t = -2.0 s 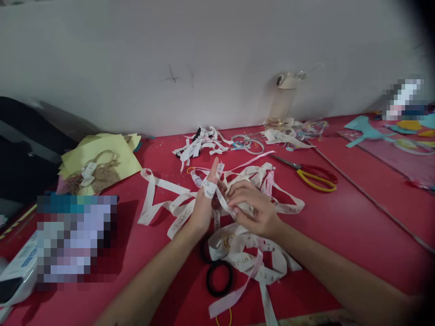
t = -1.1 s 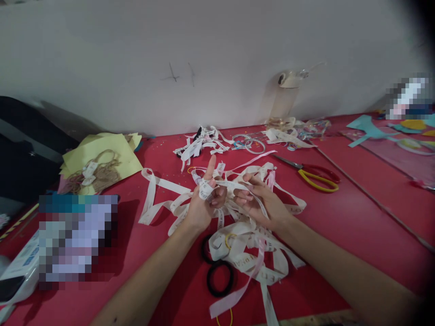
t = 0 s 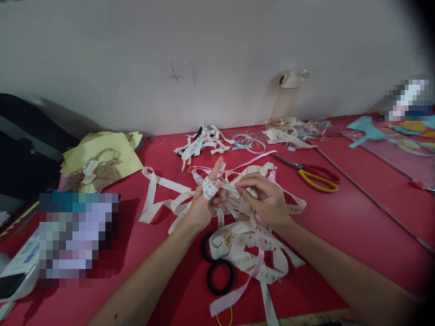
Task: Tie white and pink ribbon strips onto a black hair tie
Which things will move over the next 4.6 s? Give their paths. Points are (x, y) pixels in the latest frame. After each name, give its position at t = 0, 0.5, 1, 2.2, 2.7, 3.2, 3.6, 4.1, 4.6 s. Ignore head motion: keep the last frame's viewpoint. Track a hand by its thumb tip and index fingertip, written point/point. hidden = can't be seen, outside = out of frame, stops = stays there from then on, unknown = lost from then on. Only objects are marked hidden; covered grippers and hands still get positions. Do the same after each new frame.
white ribbon strip with black print: (210, 189) (207, 188) (208, 188) (200, 185) (200, 185) (199, 185) stops
black hair tie: (220, 276) (220, 276) (220, 276) (220, 276) (220, 276) (221, 264) (223, 256) (224, 246) (237, 220)
pink ribbon strip: (261, 252) (261, 252) (261, 252) (266, 210) (262, 219) (264, 213) (264, 210) (265, 210) (276, 198)
tangled cream ribbon with gold print: (248, 237) (248, 237) (248, 237) (243, 202) (240, 211) (240, 205) (240, 205) (241, 206) (245, 194)
yellow rubber band: (224, 315) (224, 315) (224, 315) (224, 315) (224, 315) (224, 315) (224, 315) (223, 311) (235, 261)
left hand: (223, 182)/(222, 164) (216, 176)/(226, 171) (219, 179)/(217, 195) (211, 177)/(207, 190) (211, 180)/(207, 191) (210, 178)/(206, 190) stops
right hand: (241, 190)/(235, 186) (242, 200)/(230, 198) (230, 214)/(224, 220) (219, 252)/(223, 245) outside/(210, 321) (217, 263)/(208, 267) (220, 304)/(207, 287) (222, 307)/(224, 303) (237, 254)/(236, 258)

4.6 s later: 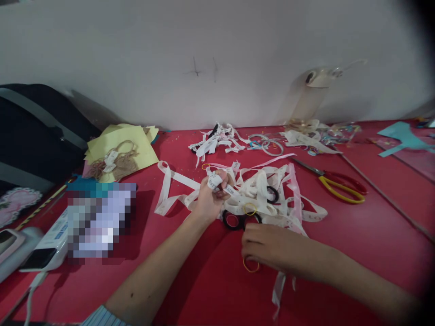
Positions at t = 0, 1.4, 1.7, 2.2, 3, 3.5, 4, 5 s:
white ribbon strip with black print: (215, 181) (218, 187) (217, 186) (215, 182) (223, 186) (236, 192) (227, 185) (233, 185)
black hair tie: (251, 221) (249, 191) (245, 202) (245, 207) (252, 197) (258, 194) (246, 181) (248, 185)
pink ribbon strip: (297, 204) (299, 179) stops
tangled cream ribbon with gold print: (262, 197) (267, 177) stops
yellow rubber band: (251, 263) (256, 232) stops
left hand: (226, 176)/(222, 188) (232, 182)/(228, 198) (231, 180)/(226, 196) (225, 177)/(223, 188) (236, 180)/(239, 187) (254, 192)/(263, 190) (240, 179)/(247, 185) (245, 178)/(251, 177)
right hand: (250, 256)/(249, 259) (260, 190)/(258, 193) (255, 196)/(252, 200) (253, 199)/(252, 204) (262, 192)/(259, 195) (267, 189)/(266, 193) (266, 201)/(260, 200) (253, 229)/(246, 232)

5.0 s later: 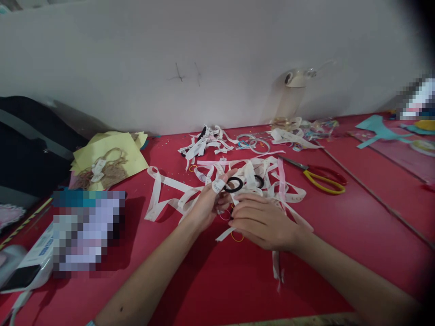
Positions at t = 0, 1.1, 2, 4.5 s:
white ribbon strip with black print: (219, 186) (232, 195) (225, 197) (230, 199)
black hair tie: (233, 185) (245, 185) (244, 187) hidden
left hand: (228, 178)/(236, 177) (244, 190)/(247, 174) (231, 182)/(246, 180) unknown
right hand: (239, 227)/(232, 230) (239, 208)/(234, 208) (242, 208)/(235, 212) (242, 208)/(234, 206)

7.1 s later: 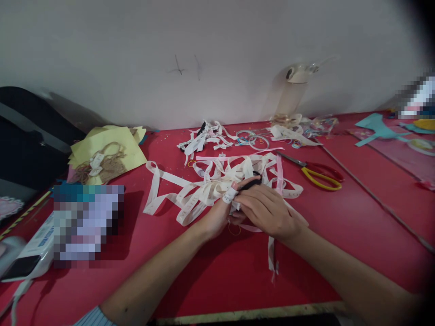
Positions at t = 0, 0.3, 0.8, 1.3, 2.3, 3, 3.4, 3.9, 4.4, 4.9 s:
white ribbon strip with black print: (230, 195) (229, 194) (232, 199) (229, 198) (232, 203) (232, 202) (230, 198) (226, 195) (230, 201) (237, 211)
black hair tie: (249, 185) (249, 183) (252, 185) (251, 183) (253, 186) (252, 184) (243, 196) (243, 188) (245, 191) (252, 202)
left hand: (240, 183)/(257, 189) (238, 182)/(254, 189) (241, 185)/(259, 189) (239, 182)/(258, 181) (243, 192)/(257, 177) (243, 190)/(254, 175) (242, 188)/(244, 170) (237, 183)/(239, 164) unknown
right hand: (242, 206)/(234, 201) (240, 207)/(232, 201) (245, 201)/(237, 204) (243, 206)/(234, 202) (244, 212)/(241, 219) (252, 208)/(250, 215) (234, 248)/(237, 255) (236, 213)/(234, 208) (239, 205)/(236, 195) (243, 213)/(250, 211)

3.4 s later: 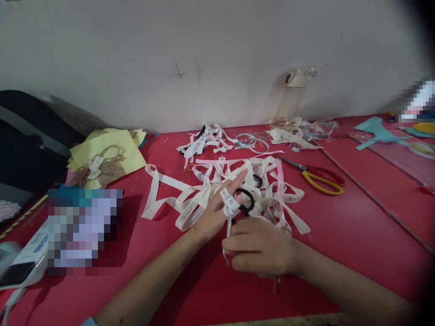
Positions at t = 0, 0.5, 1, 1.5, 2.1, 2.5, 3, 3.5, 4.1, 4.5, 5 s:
white ribbon strip with black print: (230, 204) (225, 200) (229, 207) (237, 217) (238, 219) (232, 208) (223, 199) (227, 201) (228, 200) (234, 203) (230, 200)
black hair tie: (243, 201) (243, 193) (245, 196) (253, 208) (254, 207) (245, 193) (232, 189) (236, 193) (237, 192) (241, 193) (237, 193)
right hand: (234, 256)/(237, 263) (236, 219)/(234, 214) (239, 211)/(236, 200) (243, 219)/(250, 217) (242, 218)/(245, 216) (243, 209)/(243, 206) (229, 225)/(231, 230) (230, 223)/(227, 223) (236, 217)/(233, 213) (242, 207)/(241, 210) (242, 206)/(240, 200)

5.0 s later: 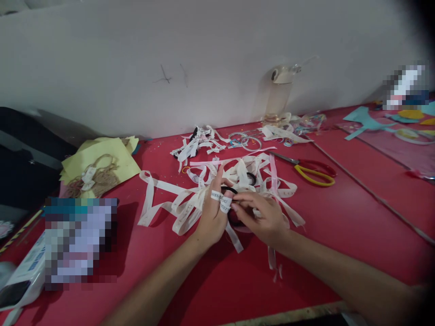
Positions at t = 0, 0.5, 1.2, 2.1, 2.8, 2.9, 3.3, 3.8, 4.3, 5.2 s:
white ribbon strip with black print: (223, 201) (227, 206) (236, 213) (229, 201) (230, 203) (231, 203) (231, 200) (231, 201) (233, 195) (242, 192)
black hair tie: (230, 193) (233, 194) (239, 200) (235, 192) (237, 192) (237, 191) (238, 189) (236, 193) (240, 188) hidden
left hand: (229, 192)/(221, 167) (237, 197)/(235, 170) (249, 212)/(243, 172) (236, 196)/(241, 173) (239, 198)/(239, 171) (239, 199)/(239, 172) (239, 196)/(235, 171) (236, 199)/(234, 172) (235, 198)/(238, 177) (230, 193)/(231, 200)
right hand: (236, 205)/(233, 200) (235, 208)/(235, 211) (237, 210)/(231, 205) (232, 203)/(226, 203) (231, 204)/(227, 205) (231, 204)/(229, 206) (234, 198)/(228, 199) (234, 200)/(227, 200) (237, 198)/(232, 196) (240, 195)/(235, 188)

